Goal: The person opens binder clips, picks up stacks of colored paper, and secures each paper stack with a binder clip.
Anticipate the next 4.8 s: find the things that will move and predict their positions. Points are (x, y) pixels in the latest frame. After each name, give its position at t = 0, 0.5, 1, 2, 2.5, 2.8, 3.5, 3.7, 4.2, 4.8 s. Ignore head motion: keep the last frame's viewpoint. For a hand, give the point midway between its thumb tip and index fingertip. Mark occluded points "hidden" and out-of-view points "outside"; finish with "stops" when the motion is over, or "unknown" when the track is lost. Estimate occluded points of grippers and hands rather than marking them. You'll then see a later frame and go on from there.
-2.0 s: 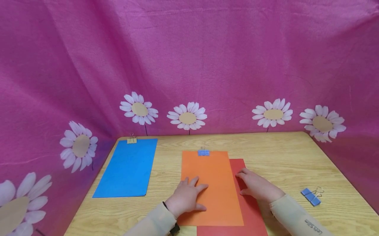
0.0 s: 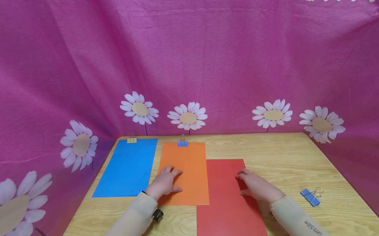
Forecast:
orange paper stack with blue clip: (182, 172) (179, 169) (178, 168) (174, 166) stops

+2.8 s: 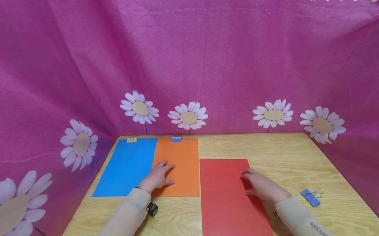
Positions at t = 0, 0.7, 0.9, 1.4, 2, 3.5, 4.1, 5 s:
right hand: (241, 183) (241, 182) (242, 183) (242, 183) (242, 183) (238, 176) stops

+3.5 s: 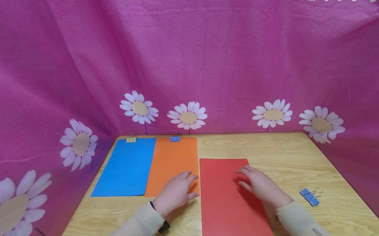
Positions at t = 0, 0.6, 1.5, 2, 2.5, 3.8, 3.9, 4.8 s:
left hand: (200, 183) (210, 199) (213, 204) stops
right hand: (238, 176) (236, 176) (238, 177) (247, 176) (276, 173) (308, 183) (308, 184) (313, 187)

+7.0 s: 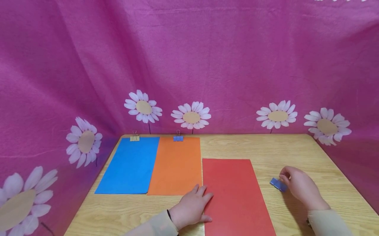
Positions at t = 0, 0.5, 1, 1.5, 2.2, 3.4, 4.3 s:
blue binder clip: (278, 184) (275, 183) (273, 184) (272, 183) (272, 184) (272, 183) (267, 178)
left hand: (214, 203) (214, 203) (214, 203) (214, 203) (214, 203) (213, 198) (212, 167)
right hand: (279, 174) (274, 174) (273, 178) (272, 181) (270, 178) (269, 178) (265, 174)

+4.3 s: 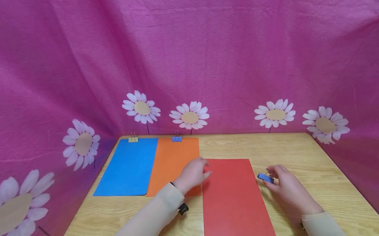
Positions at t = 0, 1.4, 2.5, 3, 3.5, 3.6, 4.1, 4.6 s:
blue binder clip: (266, 178) (263, 173) (266, 174) (265, 173) (263, 173) (262, 172) (260, 172) (260, 169)
right hand: (264, 173) (264, 170) (266, 170) (265, 170) (263, 169) (262, 169) (261, 169) (260, 166)

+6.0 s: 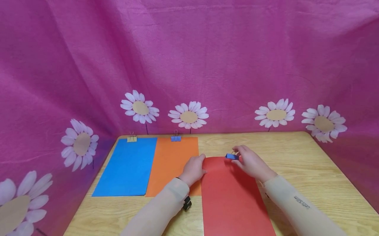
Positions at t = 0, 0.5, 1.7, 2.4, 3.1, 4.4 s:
right hand: (233, 154) (232, 152) (228, 150) (228, 152) stops

